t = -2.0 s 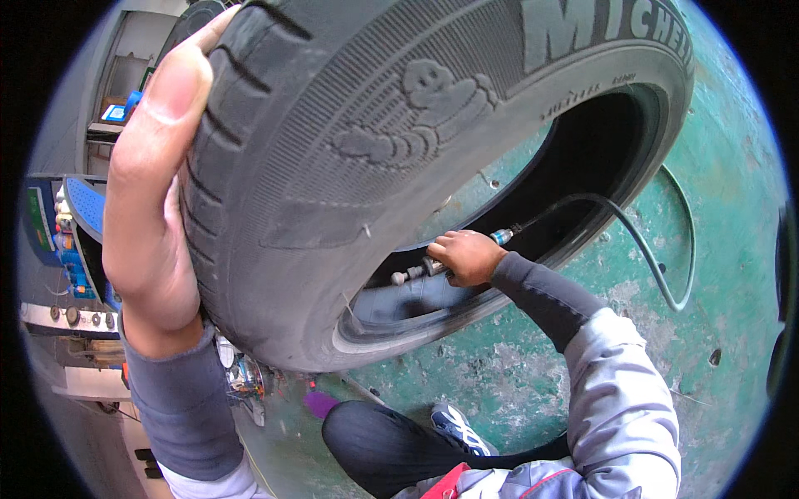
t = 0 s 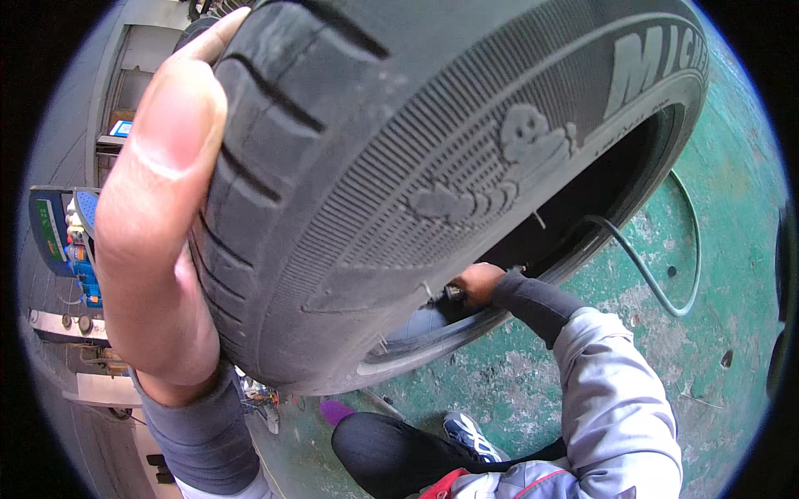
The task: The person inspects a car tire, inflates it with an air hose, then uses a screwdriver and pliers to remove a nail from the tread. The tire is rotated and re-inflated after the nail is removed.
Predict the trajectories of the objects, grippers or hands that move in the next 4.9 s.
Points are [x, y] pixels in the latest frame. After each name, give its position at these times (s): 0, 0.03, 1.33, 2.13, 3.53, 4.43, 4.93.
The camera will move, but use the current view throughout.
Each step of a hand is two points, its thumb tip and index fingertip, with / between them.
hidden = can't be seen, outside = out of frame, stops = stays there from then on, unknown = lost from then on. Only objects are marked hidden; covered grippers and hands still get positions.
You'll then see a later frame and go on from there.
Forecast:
black Michelin car tire: [431, 181] [431, 182] [424, 191] [432, 183] [432, 188] [391, 336] [204, 386]
metal pneumatic tool with air hose: [464, 288] [462, 290] [459, 289] [454, 288] [467, 290] [542, 361] [576, 376]
left hand: [93, 123]/[194, 48] [90, 125]/[188, 49] [89, 166]/[191, 64] [123, 187]/[210, 39] [114, 168]/[202, 72] [297, 116]/[318, 34] [90, 222]/[102, 148]
right hand: [467, 298]/[453, 283] [468, 300]/[454, 284] [466, 299]/[455, 285] [460, 300]/[449, 286] [468, 302]/[457, 286] [514, 398]/[518, 379] outside

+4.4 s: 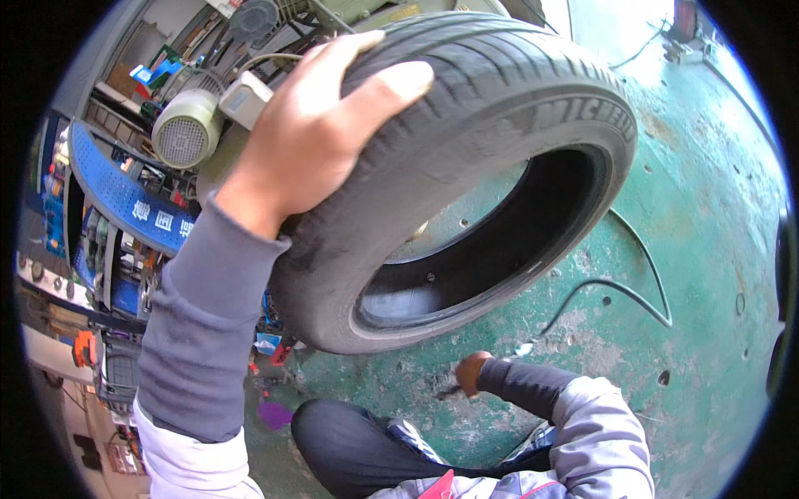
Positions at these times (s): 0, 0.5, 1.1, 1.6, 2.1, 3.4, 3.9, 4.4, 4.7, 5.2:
black Michelin car tire: [456, 187] [293, 228] [456, 195] [562, 198] [583, 194] [587, 205] [529, 182] [527, 150] [569, 146] [566, 137]
metal pneumatic tool with air hose: [484, 372] [522, 385] [568, 400] stops
screwdriver with amber handle: hidden hidden [316, 262] [316, 262] [316, 262] [316, 262] [316, 262] [323, 273] [306, 239] [338, 198]
left hand: [401, 104]/[425, 69] [163, 110]/[204, 57] [392, 283]/[400, 283] [449, 273]/[445, 258] [495, 280]/[465, 227] [347, 270]/[343, 282] [351, 277]/[348, 278] [322, 270]/[324, 277] [325, 248]/[333, 255] [432, 161]/[443, 172]
right hand: [458, 402]/[462, 386] [351, 400]/[317, 360] [523, 112]/[542, 52] [741, 102]/[720, 66] unknown

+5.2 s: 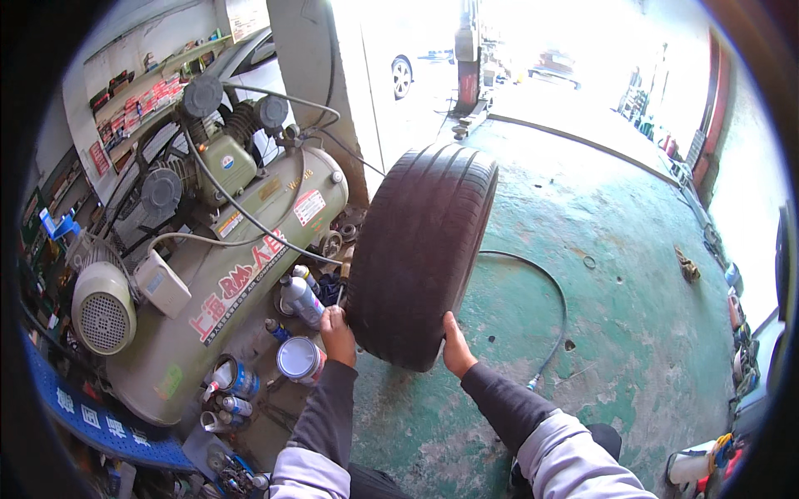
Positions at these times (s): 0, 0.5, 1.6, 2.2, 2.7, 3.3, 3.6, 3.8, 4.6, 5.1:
black Michelin car tire: [419, 256] [454, 290] [464, 260] [464, 269] [466, 273] [458, 271] [452, 267] [449, 266] [464, 271] [464, 273]
screwdriver with amber handle: [291, 357] [373, 256] [514, 229] [496, 228] [506, 232] [494, 240] [488, 255] [481, 263] [502, 286] [500, 284]
left hand: [334, 309]/[343, 315] [361, 311]/[372, 321] [455, 240]/[429, 239] [457, 247]/[432, 243] [470, 290]/[444, 263] [471, 311]/[439, 277] [460, 301]/[434, 271] [448, 287]/[429, 263] [459, 284]/[437, 264] [459, 288]/[436, 265]
right hand: [450, 312]/[431, 307] [521, 251]/[484, 267] [537, 258]/[530, 231] [520, 255]/[508, 225] [534, 235]/[521, 222] [510, 246]/[505, 230] [537, 274]/[509, 251] [506, 294]/[493, 261] [504, 308]/[509, 278] [512, 310]/[509, 279]

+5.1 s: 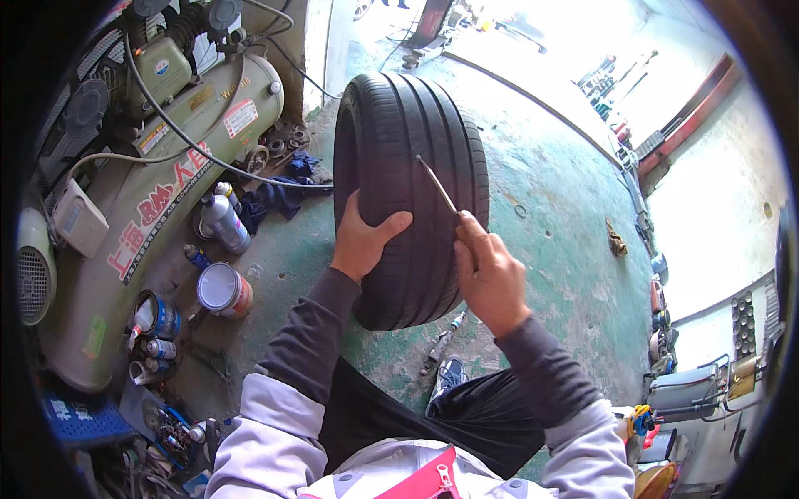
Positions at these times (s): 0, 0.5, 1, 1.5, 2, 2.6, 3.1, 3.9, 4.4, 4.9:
black Michelin car tire: [411, 200] [409, 206] [393, 200] [392, 203] [391, 203] [404, 203] [406, 204] [421, 207] stops
screwdriver with amber handle: [457, 217] [490, 221] [458, 207] [457, 232] [432, 237] [443, 235] [446, 234] [497, 243] [499, 255] [496, 244]
left hand: [406, 216]/[379, 188] [414, 267]/[376, 220] [409, 268]/[366, 219] [402, 264]/[365, 220] [387, 248]/[357, 214] [399, 244]/[367, 210] [402, 241]/[368, 208] [453, 250]/[396, 214] [461, 253]/[405, 216] [458, 251]/[417, 221]
right hand: [462, 246]/[465, 214] [506, 222]/[495, 223] [497, 225]/[481, 201] [477, 263]/[467, 228] [436, 268]/[436, 237] [447, 261]/[449, 234] [448, 261]/[451, 233] [505, 273]/[507, 244] [501, 283]/[507, 254] [500, 279]/[504, 248]

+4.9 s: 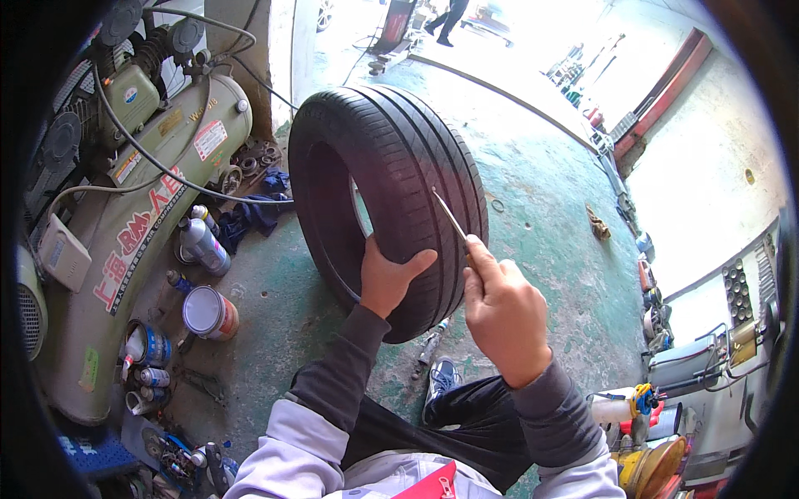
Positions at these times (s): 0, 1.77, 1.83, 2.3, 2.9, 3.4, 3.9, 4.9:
black Michelin car tire: [388, 210] [358, 201] [357, 200] [369, 209] [358, 200] [366, 197] [366, 200] [345, 212]
screwdriver with amber handle: [466, 241] [457, 186] [457, 188] [451, 197] [417, 225] [412, 233] [412, 241] [449, 259]
left hand: [431, 252]/[388, 226] [388, 224]/[403, 223] [388, 229]/[403, 225] [399, 245]/[412, 241] [358, 219]/[389, 224] [361, 223]/[392, 221] [356, 231]/[390, 228] [286, 326]/[295, 336]
right hand: [473, 275]/[475, 243] [459, 187]/[461, 179] [460, 189]/[466, 191] [486, 206]/[473, 202] [414, 260]/[425, 224] [404, 263]/[421, 228] [400, 274]/[422, 239] [430, 268]/[460, 233]

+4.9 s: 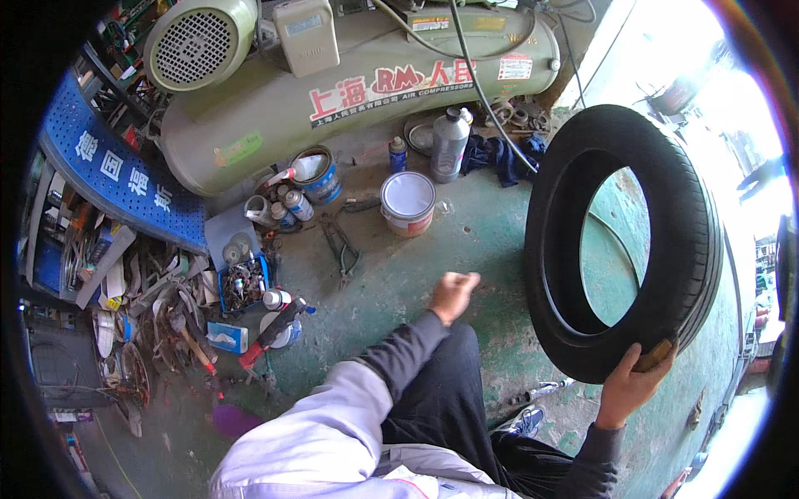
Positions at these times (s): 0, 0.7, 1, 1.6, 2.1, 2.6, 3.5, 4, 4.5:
black Michelin car tire: [622, 243] [621, 245] [622, 248] [625, 250] [627, 247] [630, 234] [634, 241] [640, 228] [640, 228]
screwdriver with amber handle: [657, 353] [672, 360] [679, 370] [669, 378] [668, 327] [667, 289] [679, 289] [675, 301] [666, 301]
pincer pliers with dark green handles: [338, 247] [338, 247] [340, 240] [347, 264] [534, 263] [726, 331] [756, 337] [728, 314] [718, 304]
left hand: [475, 275]/[470, 288] [343, 270]/[327, 272] [346, 246]/[329, 247] [320, 244]/[324, 250] [448, 282]/[452, 275] [686, 364]/[689, 364] [682, 360]/[681, 345] [684, 383]/[704, 356] [660, 381]/[666, 370]
right hand: [641, 347]/[678, 341] [655, 356]/[686, 353] [663, 363]/[691, 359] [649, 370]/[685, 367] [626, 344]/[677, 334] [601, 345]/[632, 324] [656, 360]/[668, 331] [700, 371]/[695, 352] [709, 342]/[715, 336]

